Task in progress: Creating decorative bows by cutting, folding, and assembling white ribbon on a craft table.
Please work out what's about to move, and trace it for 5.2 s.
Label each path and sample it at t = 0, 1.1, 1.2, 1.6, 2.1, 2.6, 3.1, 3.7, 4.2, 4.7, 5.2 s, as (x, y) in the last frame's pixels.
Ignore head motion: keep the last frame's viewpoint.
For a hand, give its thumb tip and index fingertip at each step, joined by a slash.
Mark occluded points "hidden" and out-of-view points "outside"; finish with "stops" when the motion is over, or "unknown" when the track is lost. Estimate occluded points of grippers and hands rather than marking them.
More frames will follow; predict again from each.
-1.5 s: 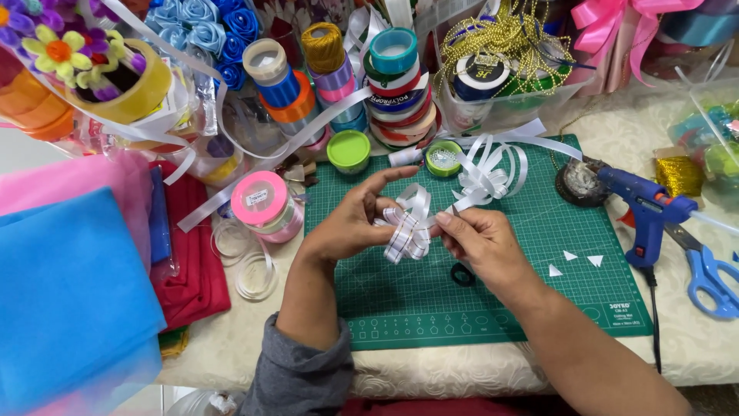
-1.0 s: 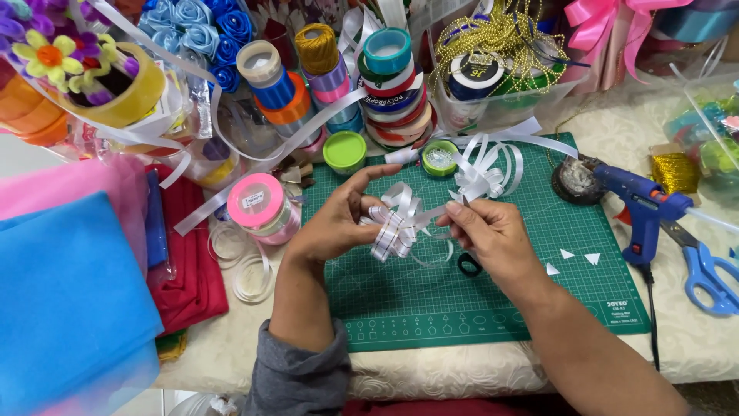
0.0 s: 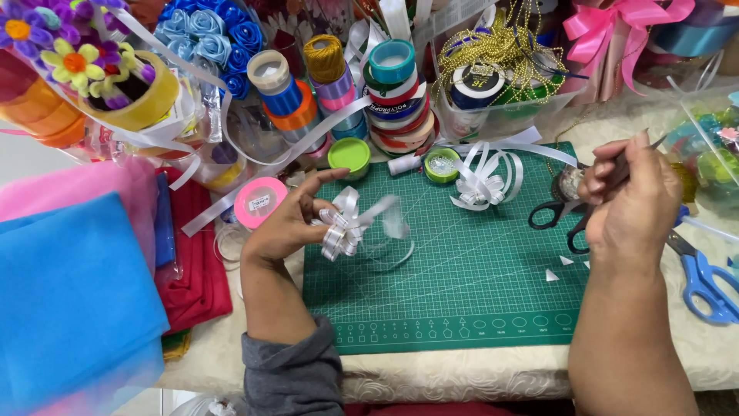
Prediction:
white ribbon bow: (343, 228) (356, 197) (363, 197) (348, 192) stops
white ribbon bow: (482, 183) (479, 180) (480, 180) (475, 177) (476, 178) (434, 222) (407, 205) (402, 188) (402, 193) (397, 185) (397, 183)
black-handled scissors: (589, 196) hidden hidden (516, 235) (512, 241) (500, 253) (506, 245) (480, 276) (483, 273) (467, 271) (462, 262)
left hand: (343, 234)/(349, 172) (346, 198)/(338, 182) (349, 197)/(341, 176) (373, 180)/(369, 165) (437, 222)/(439, 208) (403, 203)/(403, 171) (417, 212)/(412, 178) (382, 176)/(397, 172) (411, 198)/(402, 167) (414, 195)/(397, 164) (415, 192)/(396, 166)
right hand: (641, 134)/(603, 157) (497, 194)/(492, 195) (488, 198)/(485, 201) (495, 196)/(483, 206) (489, 195)/(478, 200) (476, 219)/(447, 219) (480, 205)/(462, 175) (443, 233)/(424, 202) (449, 218)/(434, 196) (440, 216)/(427, 209) (445, 212)/(440, 200)

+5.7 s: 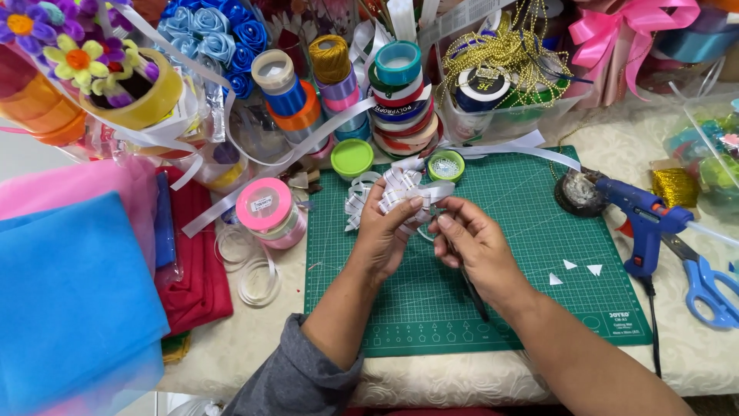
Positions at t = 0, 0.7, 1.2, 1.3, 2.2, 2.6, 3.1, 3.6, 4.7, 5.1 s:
white ribbon bow: (405, 192) (406, 192) (395, 192) (392, 190) (408, 195) (404, 194) (408, 198) (404, 198) (410, 195) (418, 199)
black-handled scissors: (464, 272) (469, 271) (464, 253) (468, 244) (458, 246) (468, 253) (464, 254) (475, 250) (460, 263) (466, 267)
left hand: (421, 200)/(402, 174) (425, 202)/(403, 175) (414, 194)/(390, 173) (411, 192)/(387, 169) (425, 202)/(404, 173) (417, 201)/(400, 169) (419, 206)/(408, 172) (415, 209)/(406, 168) (432, 209)/(411, 170) (441, 217)/(417, 175)
right hand: (443, 219)/(433, 205) (438, 222)/(439, 204) (456, 211)/(450, 206) (467, 203)/(463, 198) (455, 202)/(449, 205) (448, 218)/(437, 220) (444, 222)/(434, 234) (458, 232)/(451, 218) (449, 220)/(444, 247) (454, 217)/(450, 246)

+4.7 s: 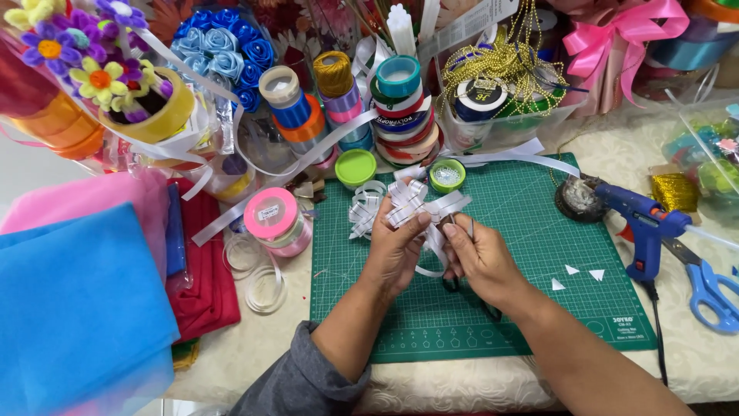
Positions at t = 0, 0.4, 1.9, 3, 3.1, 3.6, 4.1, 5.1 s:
white ribbon bow: (411, 202) (419, 206) (426, 206) (430, 208) (429, 209) (427, 211) (411, 200) (362, 183)
black-handled scissors: (462, 268) (468, 272) (473, 266) (471, 261) (470, 262) (472, 263) (487, 263) (512, 280)
left hand: (432, 215)/(412, 178) (442, 222)/(418, 182) (434, 221)/(417, 182) (424, 214)/(417, 183) (424, 216)/(415, 183) (425, 218)/(414, 187) (409, 206)/(395, 178) (357, 191)/(338, 153)
right hand: (450, 226)/(445, 252) (454, 222)/(451, 251) (469, 213)/(455, 247) (466, 209)/(469, 252) (464, 210)/(468, 254) (469, 218)/(456, 250) (485, 205)/(460, 235) (481, 224)/(461, 212)

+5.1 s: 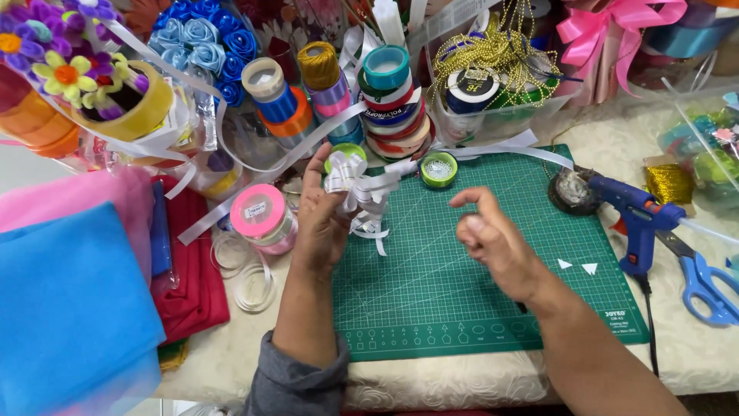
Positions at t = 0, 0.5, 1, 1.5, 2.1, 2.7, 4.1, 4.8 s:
white ribbon bow: (350, 179) (388, 195) (405, 206) (414, 206) (418, 208) (411, 205) (349, 170) (382, 181)
black-handled scissors: (502, 277) (454, 264) (465, 275) (462, 271) (466, 268) (466, 263) (455, 265) (433, 268)
left hand: (345, 187)/(326, 148) (382, 208)/(365, 162) (400, 213)/(382, 165) (415, 222)/(396, 167) (418, 223)/(399, 170) (410, 214)/(387, 168) (342, 178)/(321, 152) (376, 190)/(356, 163)
right hand: (471, 220)/(452, 207) (446, 226)/(420, 221) (444, 223)/(426, 236) (453, 211)/(437, 240) (453, 212)/(443, 248) (467, 203)/(456, 240) (452, 226)/(422, 232) (429, 228)/(412, 222)

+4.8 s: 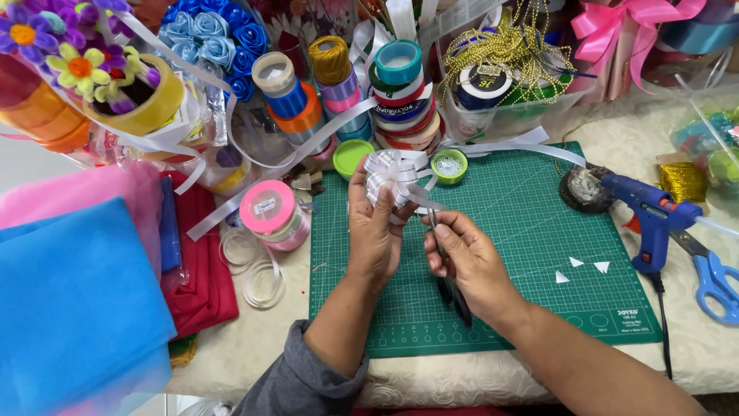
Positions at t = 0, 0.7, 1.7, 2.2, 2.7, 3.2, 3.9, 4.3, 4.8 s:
white ribbon bow: (393, 178) (389, 184) (404, 199) (397, 198) (353, 182) (320, 167) (398, 185) (403, 189) (403, 195)
black-handled scissors: (445, 266) (448, 271) (454, 280) (459, 273) (493, 257) (542, 239) (449, 277) stops
left hand: (387, 187)/(367, 160) (417, 201)/(368, 163) (437, 213)/(370, 176) (428, 212)/(364, 176) (378, 188)/(323, 168) (343, 177)/(298, 159) (411, 206)/(377, 162) (417, 209)/(381, 167) (427, 214)/(384, 171)
right hand: (441, 226)/(423, 220) (439, 228)/(420, 226) (455, 213)/(432, 242) (469, 210)/(441, 241) (508, 189)/(475, 219) (583, 156)/(531, 173) (438, 229)/(415, 225) (443, 224)/(421, 228) (451, 219)/(426, 235)

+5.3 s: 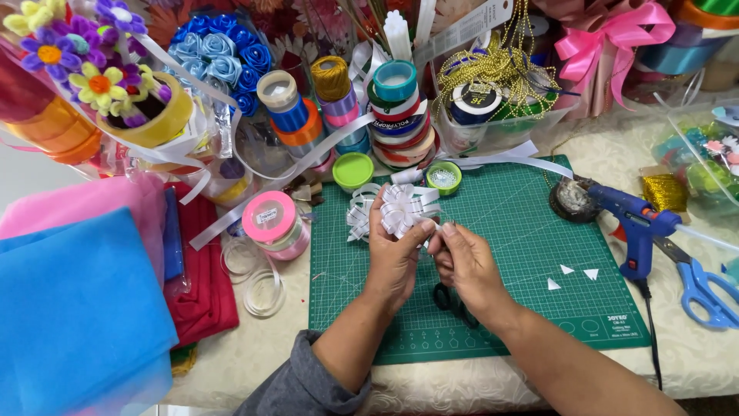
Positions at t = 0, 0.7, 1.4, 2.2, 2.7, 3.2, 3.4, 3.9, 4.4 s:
white ribbon bow: (360, 214) (360, 214) (360, 214) (360, 214) (360, 214) (360, 214) (360, 214) (367, 214) (396, 205)
white ribbon bow: (405, 209) (404, 209) (342, 192) (368, 196) (403, 204) (439, 229) (463, 202) (497, 183) (433, 285)
black-handled scissors: (450, 283) (450, 276) (503, 246) (508, 241) (493, 245) stops
left hand: (431, 224)/(387, 186) (428, 222)/(385, 188) (361, 198)/(320, 177) (392, 222)/(335, 154) (408, 230)/(357, 163) (443, 265)/(396, 168) (330, 188)/(294, 159) (378, 232)/(349, 198) (404, 229)/(389, 199)
right hand: (448, 223)/(428, 252) (465, 219)/(445, 254) (532, 189)/(502, 221) (489, 202)/(478, 186) (481, 196)/(489, 168) (444, 251)/(439, 208) (467, 222)/(471, 181) (495, 193)/(517, 156) (451, 291)/(412, 246)

